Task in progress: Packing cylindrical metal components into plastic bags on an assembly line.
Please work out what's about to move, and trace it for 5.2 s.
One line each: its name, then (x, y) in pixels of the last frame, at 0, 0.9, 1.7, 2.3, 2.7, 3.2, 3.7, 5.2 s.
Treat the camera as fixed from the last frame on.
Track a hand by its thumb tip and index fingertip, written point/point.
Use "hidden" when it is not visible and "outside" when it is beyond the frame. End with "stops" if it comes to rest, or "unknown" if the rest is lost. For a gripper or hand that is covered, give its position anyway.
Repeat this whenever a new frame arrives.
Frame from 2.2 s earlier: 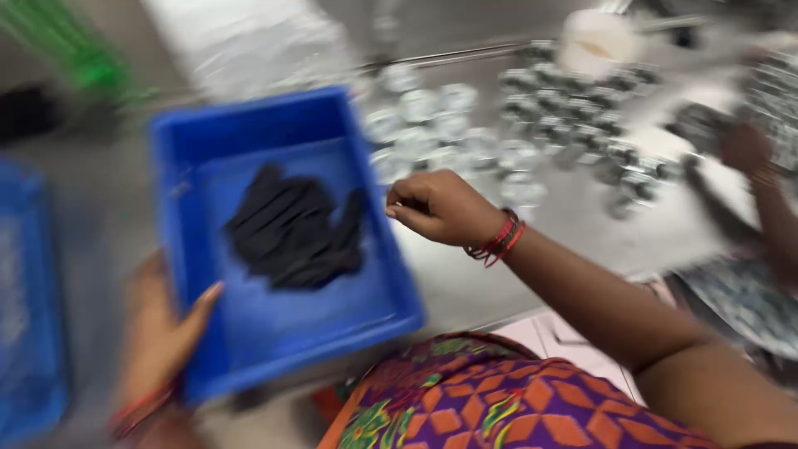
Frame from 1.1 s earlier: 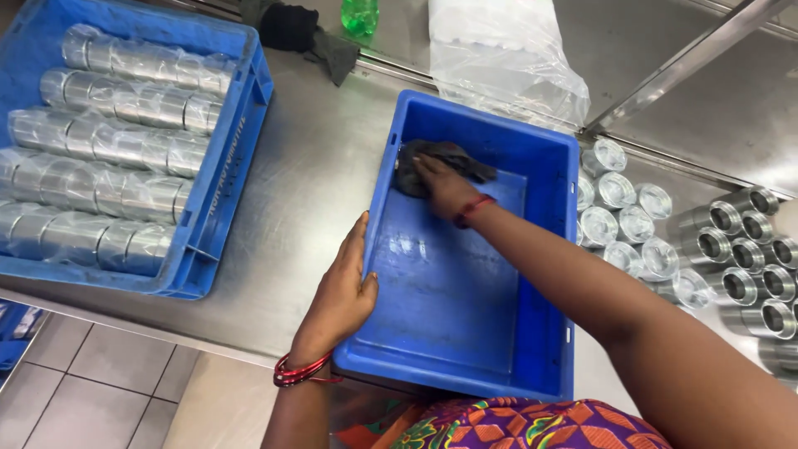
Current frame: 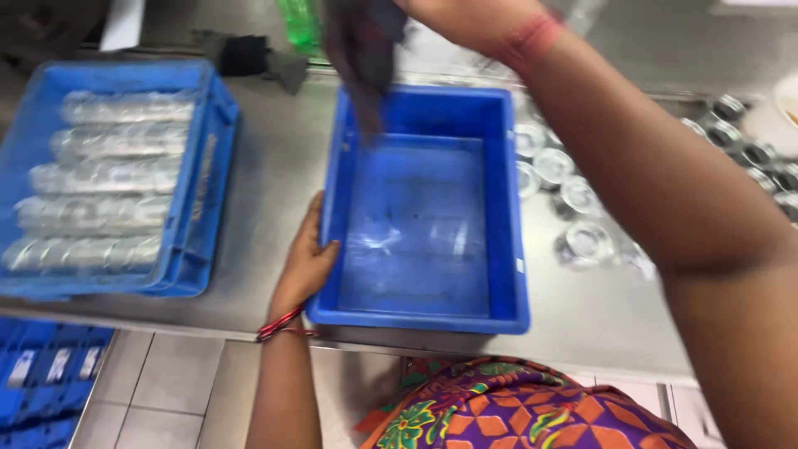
blue plastic bin: (421, 210) (418, 191) stops
dark wiping cloth: (364, 56) (315, 75) stops
wrapped metal cylinders: (582, 243) (595, 240) (567, 190) (588, 248) (497, 217) (413, 292) (371, 285) (327, 272)
wrapped metal cylinders: (657, 238) (664, 244) (648, 210) (648, 246) (557, 210) (453, 289) (406, 278) (368, 278)
wrapped metal cylinders: hidden (551, 164) (551, 164) (551, 164) (551, 164) (551, 164) (551, 164) (560, 178)
wrapped metal cylinders: (615, 182) (615, 182) (615, 182) (615, 182) (615, 182) (615, 182) (615, 182) (621, 203)
left hand: (337, 245)/(319, 193) (628, 269)/(608, 211) (596, 214)/(598, 179) (619, 268)/(594, 231) (539, 237)/(503, 190) (414, 255)/(419, 256) (409, 253)/(393, 255) (564, 190)/(567, 162)
right hand: (422, 42)/(430, 20) (652, 253)/(669, 219) (647, 230)/(655, 190) (658, 267)/(657, 228) (566, 229)/(560, 181) (460, 263)/(446, 250) (410, 259)/(405, 243) (612, 225)/(611, 186)

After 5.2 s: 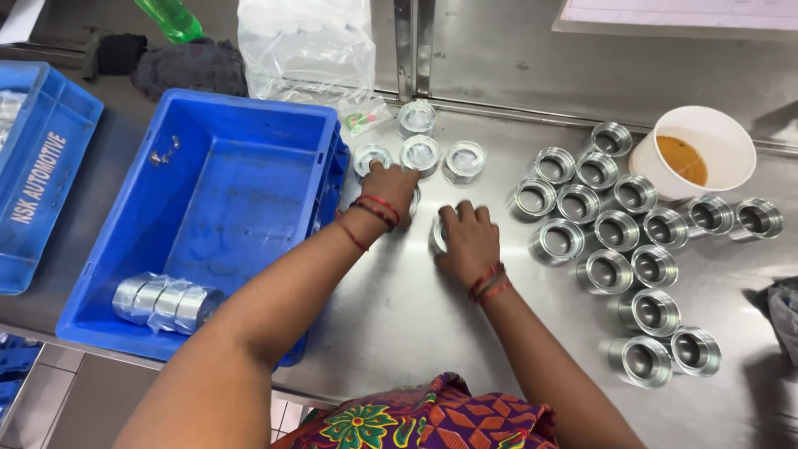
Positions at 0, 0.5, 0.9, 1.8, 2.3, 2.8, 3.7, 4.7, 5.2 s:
wrapped metal cylinders: (401, 200) (357, 242) (212, 268) (201, 330) (238, 334) hidden hidden hidden (161, 307)
wrapped metal cylinders: (446, 234) (427, 242) (281, 272) (198, 341) (199, 356) (191, 331) hidden hidden (192, 316)
left hand: (402, 214)/(411, 182) (363, 267)/(360, 224) (208, 322)/(218, 234) (164, 367)/(220, 310) (232, 343)/(264, 312) unknown
right hand: (442, 256)/(442, 214) (416, 267)/(427, 223) (244, 311)/(298, 209) (173, 383)/(204, 304) (177, 392)/(195, 322) (174, 356)/(183, 303) (233, 281)/(260, 230) (499, 351)/(540, 322) (576, 386)/(673, 322)

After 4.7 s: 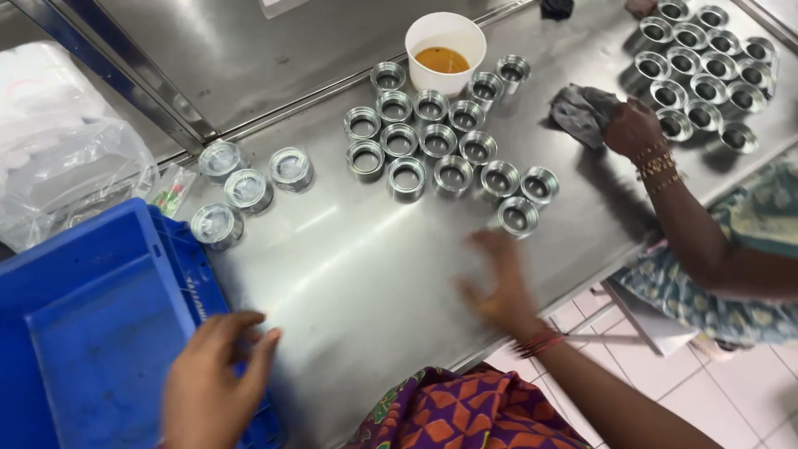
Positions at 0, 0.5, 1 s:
left hand: (276, 336)/(260, 320) (296, 210)/(251, 190) (282, 205)/(242, 176)
right hand: (453, 284)/(465, 242) (517, 272)/(539, 186) (475, 293)/(490, 221)

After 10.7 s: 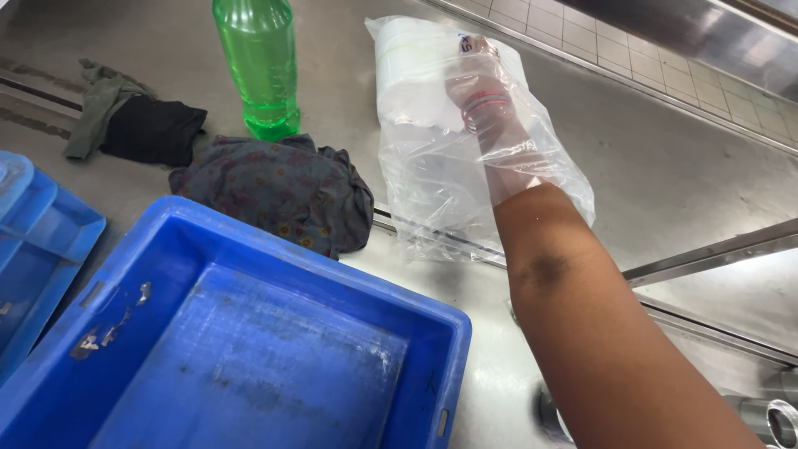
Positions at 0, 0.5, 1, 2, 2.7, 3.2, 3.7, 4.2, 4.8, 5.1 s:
clear pack of plastic bags: (468, 131) (481, 166) (500, 191) (504, 194) (516, 204) (519, 206) (507, 192) (520, 207) (514, 192) (508, 175)
right hand: (462, 70)/(465, 72) (513, 102)/(510, 121) (494, 229)/(496, 194) (478, 225)/(486, 212) (485, 198)/(494, 183) (461, 205)/(466, 175) (456, 176)/(456, 179) (456, 194)/(465, 183) (447, 175)/(462, 162) (451, 163)/(453, 158)

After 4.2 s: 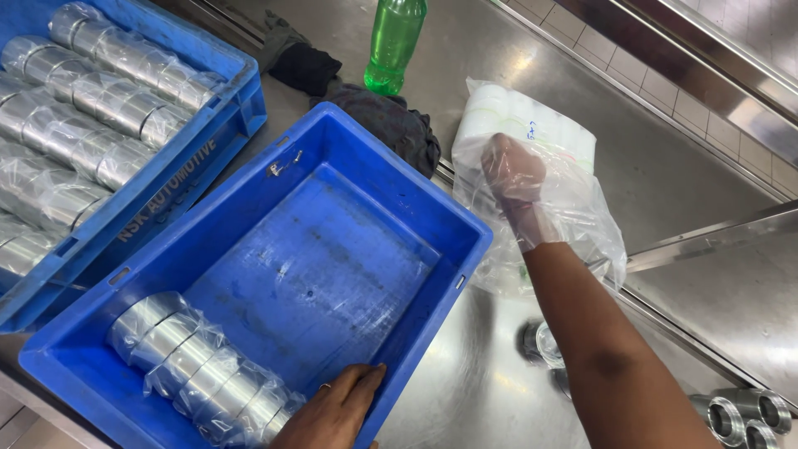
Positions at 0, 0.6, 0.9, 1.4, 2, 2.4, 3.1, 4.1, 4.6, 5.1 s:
clear pack of plastic bags: (534, 172) (533, 160) (534, 153) (544, 163) (543, 162) (539, 158) (542, 161) stops
left hand: (374, 436)/(379, 365) (374, 430)/(379, 361) (369, 427)/(375, 356) (369, 403)/(375, 363) (433, 255)/(438, 210) (506, 110)/(466, 97) (509, 93)/(456, 84) (503, 101)/(468, 118) (505, 110)/(469, 126) (479, 66)/(460, 64)
right hand: (485, 148)/(495, 142) (483, 132)/(498, 125) (490, 130)/(493, 126) (495, 138)/(499, 138) (504, 145)/(516, 144) (482, 158)/(478, 155) (485, 160)/(484, 157) (489, 159)/(472, 165) (483, 159)/(477, 159) (490, 170)/(478, 164)

